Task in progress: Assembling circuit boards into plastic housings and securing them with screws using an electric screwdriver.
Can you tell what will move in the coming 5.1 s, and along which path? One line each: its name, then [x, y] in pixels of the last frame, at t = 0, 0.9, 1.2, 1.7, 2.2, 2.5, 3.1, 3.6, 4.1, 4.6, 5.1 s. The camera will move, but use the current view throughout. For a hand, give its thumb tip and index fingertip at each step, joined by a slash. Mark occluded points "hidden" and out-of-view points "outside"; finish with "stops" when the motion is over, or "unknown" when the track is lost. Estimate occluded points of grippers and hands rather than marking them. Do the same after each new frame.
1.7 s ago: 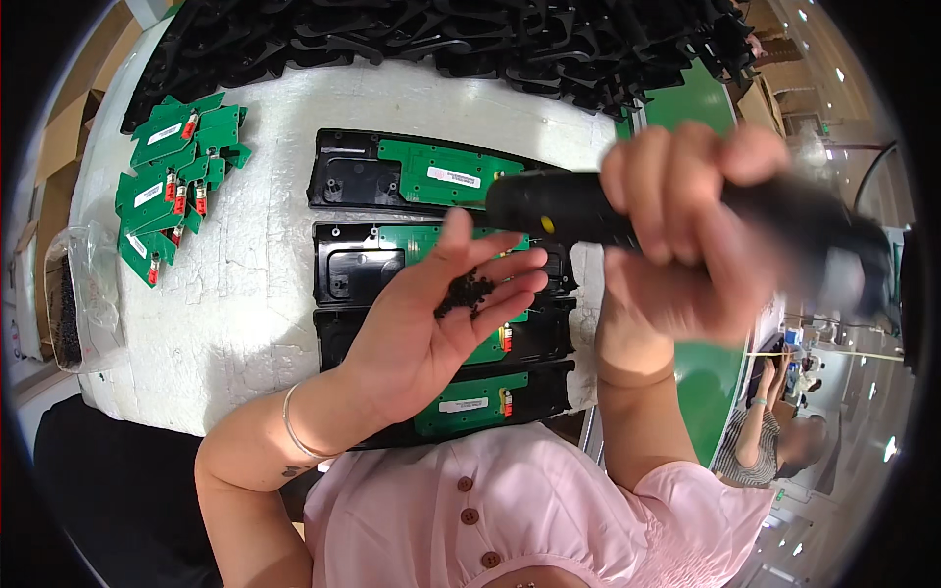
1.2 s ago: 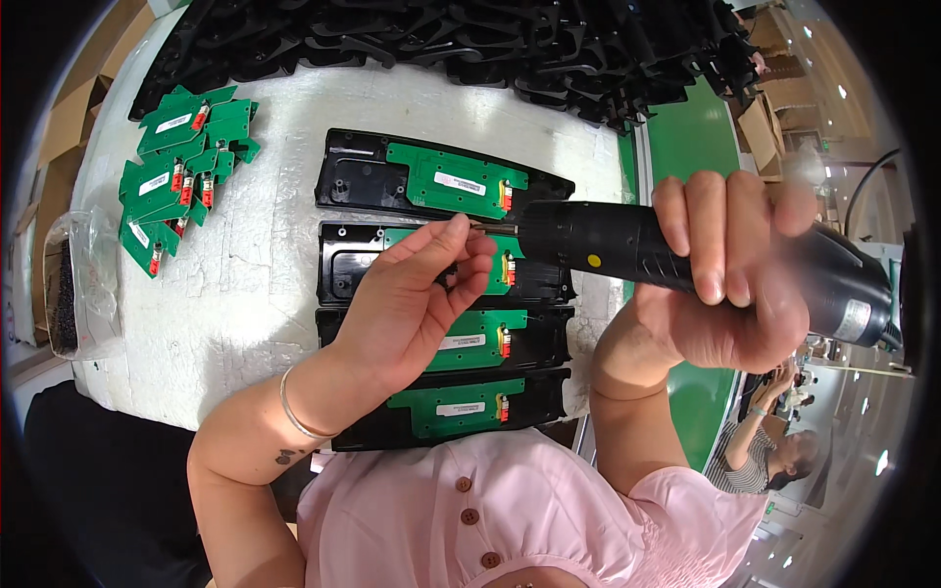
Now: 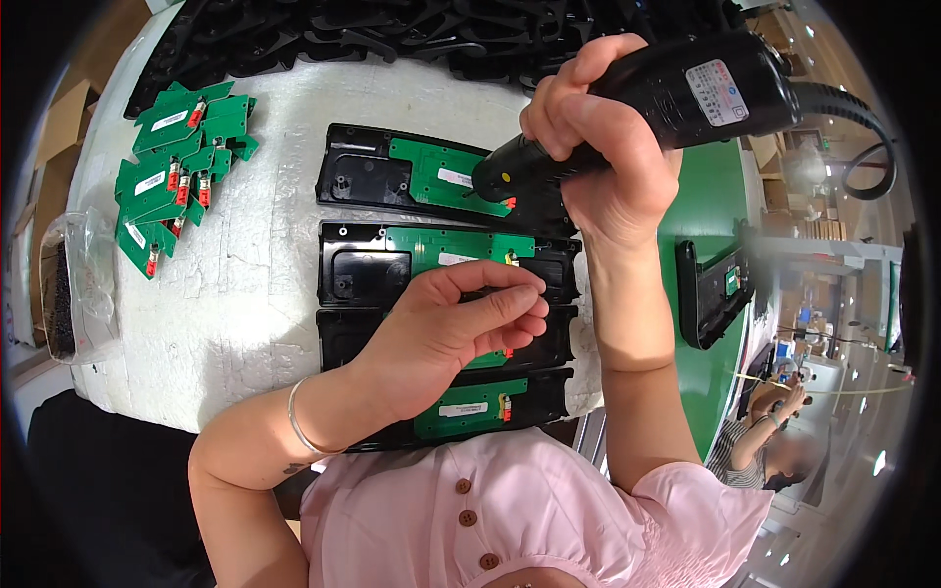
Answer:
black electric screwdriver: [640, 110] [737, 306] [722, 279] [727, 299] [728, 323] [721, 335] [651, 153] [592, 79] [697, 173] [737, 352] [618, 61]
handful of small black screws: hidden [461, 283] [443, 277] [446, 277] [446, 277] [446, 282] [464, 318] [447, 311] [428, 304] [408, 296] [419, 313]
left hand: [520, 288]/[538, 281] [462, 220]/[489, 235] [444, 208]/[474, 227] [446, 212]/[470, 224] [446, 206]/[464, 236] [437, 210]/[452, 245] [466, 253]/[513, 268] [447, 266]/[468, 268] [387, 222]/[412, 221] [392, 233]/[443, 247] [422, 256]/[457, 268]
right hand: [582, 102]/[583, 69] [804, 393]/[853, 328] [789, 343]/[825, 280] [791, 374]/[826, 330] [790, 415]/[840, 355] [779, 434]/[838, 369] [639, 140]/[641, 61] [528, 78]/[524, 46] [675, 165]/[694, 85] [759, 427]/[843, 318] [556, 50]/[563, 21]

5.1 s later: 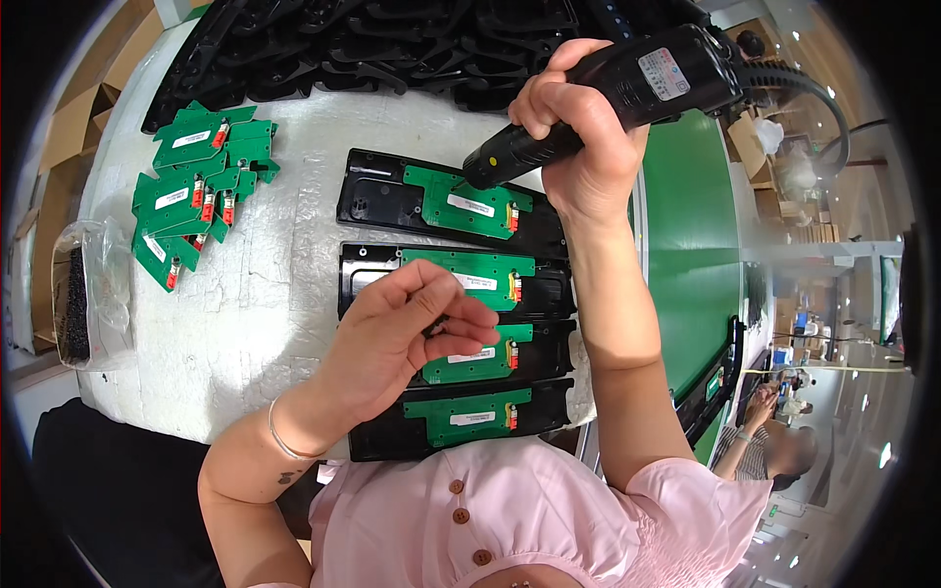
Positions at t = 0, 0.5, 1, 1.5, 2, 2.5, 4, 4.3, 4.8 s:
black electric screwdriver: [606, 100] [579, 86] [698, 334] [623, 104] [584, 81] [567, 69] [500, 40] [495, 40] [653, 341]
handful of small black screws: [435, 325] [424, 314] [412, 304] [436, 312] [409, 301] [398, 291] hidden hidden [403, 311]
left hand: [438, 274]/[469, 285] [422, 266]/[438, 260] [402, 253]/[424, 257] [429, 267]/[475, 267] [451, 286]/[464, 286] [434, 274]/[448, 264] [446, 278]/[461, 276] [426, 262]/[442, 253] [399, 253]/[428, 258]
right hand: [553, 92]/[559, 65] [512, 96]/[519, 74] [752, 425]/[819, 341] [578, 85]/[585, 51] [543, 62]/[548, 42] [520, 59]/[523, 53] [446, 48]/[445, 26] [436, 51]/[434, 41] [736, 439]/[809, 358]

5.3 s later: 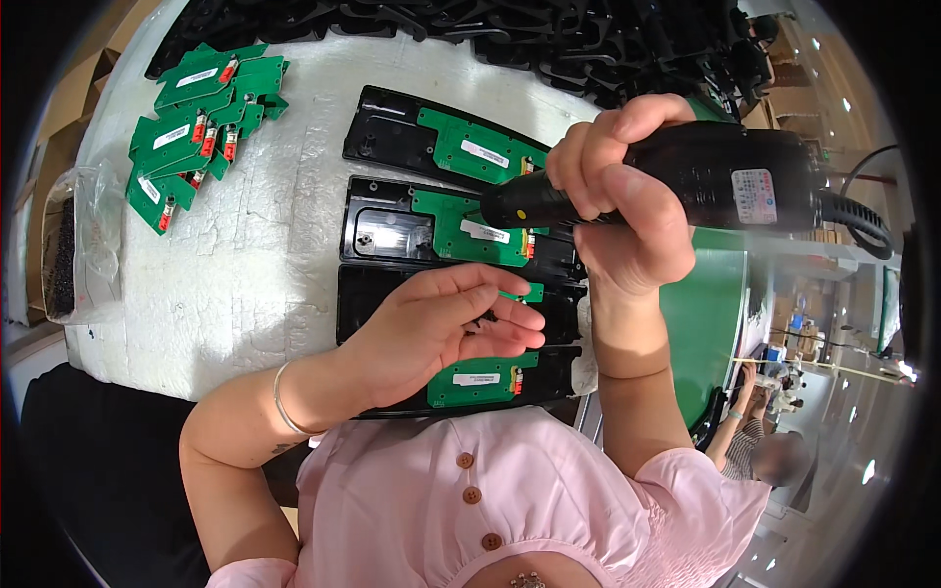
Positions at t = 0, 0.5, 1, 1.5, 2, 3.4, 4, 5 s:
black electric screwdriver: [662, 179] [652, 183] [728, 308] [695, 230] [641, 135] [638, 147] [578, 87] [695, 336]
handful of small black screws: [479, 320] [457, 293] [465, 298] [472, 303] hidden [448, 326] [400, 318] [466, 355]
left hand: [493, 278]/[525, 295] [508, 286]/[518, 291] [464, 242]/[486, 246] [479, 244]/[520, 266] [503, 288]/[513, 295] [446, 272]/[493, 279] [447, 307]/[466, 298] [464, 291]/[514, 302]
right hand: [614, 174]/[623, 119] [588, 181]/[604, 136] [788, 384]/[833, 339] [694, 241]/[728, 172] [592, 126]/[594, 92] [583, 140]/[578, 62] [476, 110]/[482, 69] [696, 407]/[770, 323]

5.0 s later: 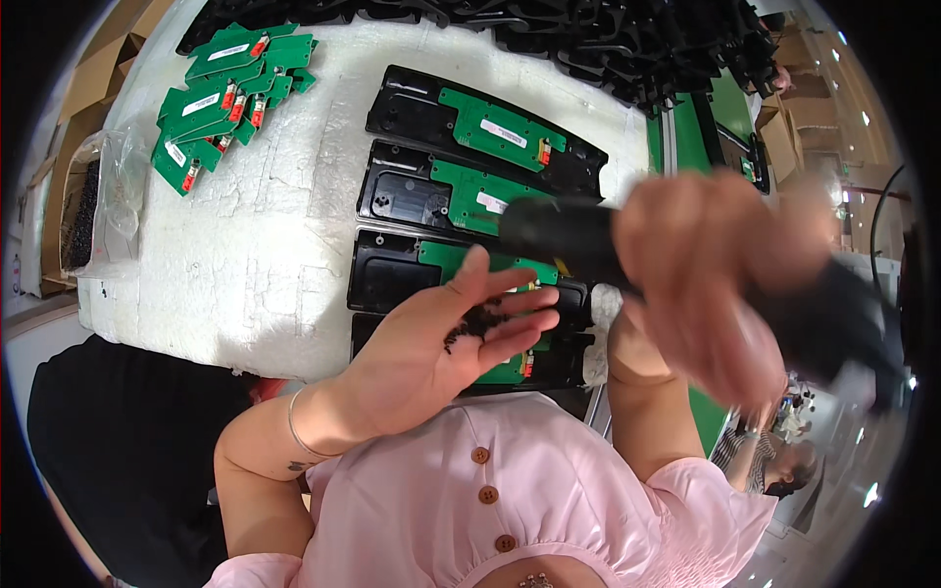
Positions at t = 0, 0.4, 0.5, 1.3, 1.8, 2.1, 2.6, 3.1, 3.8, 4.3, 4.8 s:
black electric screwdriver: [698, 272] [656, 187] [648, 173] [798, 404] [786, 401] [706, 222] [683, 189] [742, 313] [717, 210] [694, 163] [753, 302]
handful of small black screws: [473, 323] [470, 343] [443, 320] [460, 315] [471, 313] [491, 344] hidden hidden [487, 338] hidden hidden
left hand: [474, 258]/[524, 274] [477, 305]/[503, 314] [480, 307]/[494, 321] [419, 237]/[442, 221] [475, 267]/[503, 277] [494, 307]/[530, 306] [496, 314]/[510, 313] [489, 271]/[508, 270] [514, 282]/[546, 291] [521, 292]/[542, 305] [515, 250]/[530, 255]
right hand: [706, 352]/[775, 257] [587, 183]/[593, 124] [571, 174]/[580, 119] [770, 444]/[788, 384] [778, 489]/[801, 417] [669, 207]/[680, 157] [623, 181]/[629, 144] [760, 354]/[815, 317] [688, 191]/[707, 149] [645, 151]/[649, 125] [778, 344]/[829, 309]

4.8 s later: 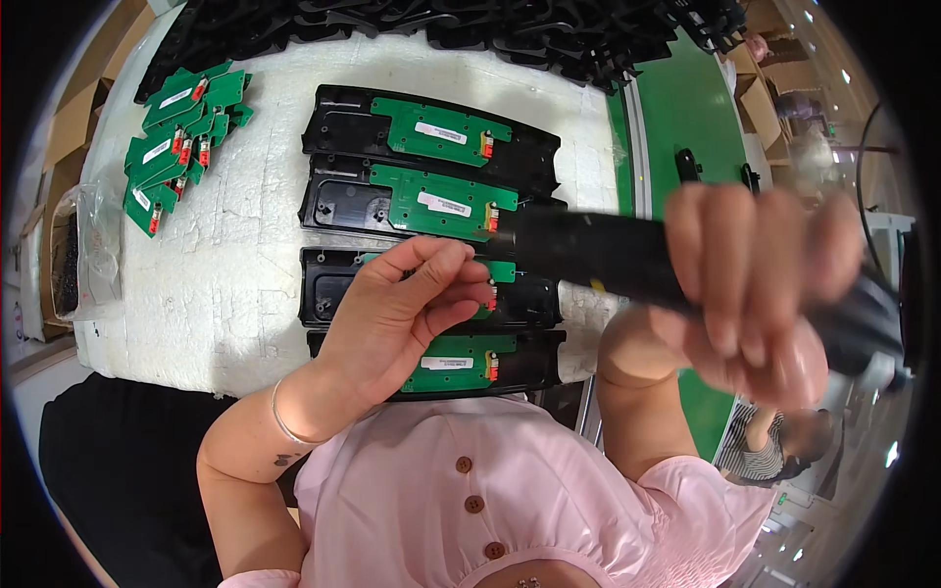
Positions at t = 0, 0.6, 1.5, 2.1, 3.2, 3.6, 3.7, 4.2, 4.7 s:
black electric screwdriver: [706, 276] [687, 234] [618, 85] [699, 362] [680, 262] [704, 364] [705, 364] [680, 164] [662, 144]
handful of small black screws: hidden [467, 308] [435, 292] [460, 312] hidden hidden [471, 318] [459, 316] [448, 313]
left hand: [448, 250]/[469, 253] [457, 243]/[509, 270] [472, 279]/[489, 267] [456, 265]/[496, 269] [457, 277]/[477, 278] [464, 268]/[487, 278] [470, 267]/[501, 282] [482, 297]/[510, 304] [485, 302]/[502, 299]
right hand: [748, 328]/[815, 274] [691, 245]/[738, 163] [556, 85]/[556, 60] [733, 483]/[798, 405] [695, 289]/[737, 216] [728, 484]/[795, 421] [721, 469]/[793, 409] [646, 147]/[652, 115] [621, 129]/[623, 106]

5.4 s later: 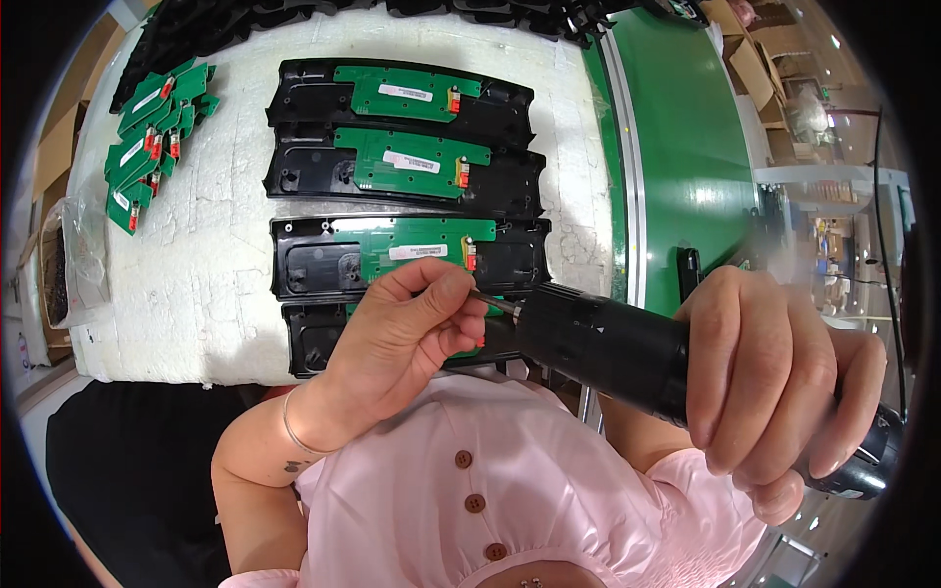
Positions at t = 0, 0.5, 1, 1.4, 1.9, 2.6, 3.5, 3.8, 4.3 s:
black electric screwdriver: [709, 379] [655, 263] [633, 205] [660, 289] [678, 367] [619, 153] [606, 125] [659, 244] [680, 394]
handful of small black screws: [450, 317] [468, 345] [428, 339] [445, 334] [467, 328] [422, 327] [418, 320] [436, 328] [468, 342]
left hand: [442, 272]/[460, 279] [466, 295]/[511, 300] [465, 333]/[484, 325] [435, 290]/[465, 283] [445, 278]/[492, 282] [462, 315]/[484, 320] [455, 309]/[471, 299] [447, 291]/[465, 283] [447, 295]/[492, 301]
right hand: [749, 517]/[821, 450] [643, 271]/[672, 184] [546, 209]/[561, 157] [717, 325]/[769, 258] [694, 463]/[784, 407] [542, 166]/[549, 113] [501, 136]/[511, 111] [675, 251]/[729, 195] [701, 506]/[774, 444]

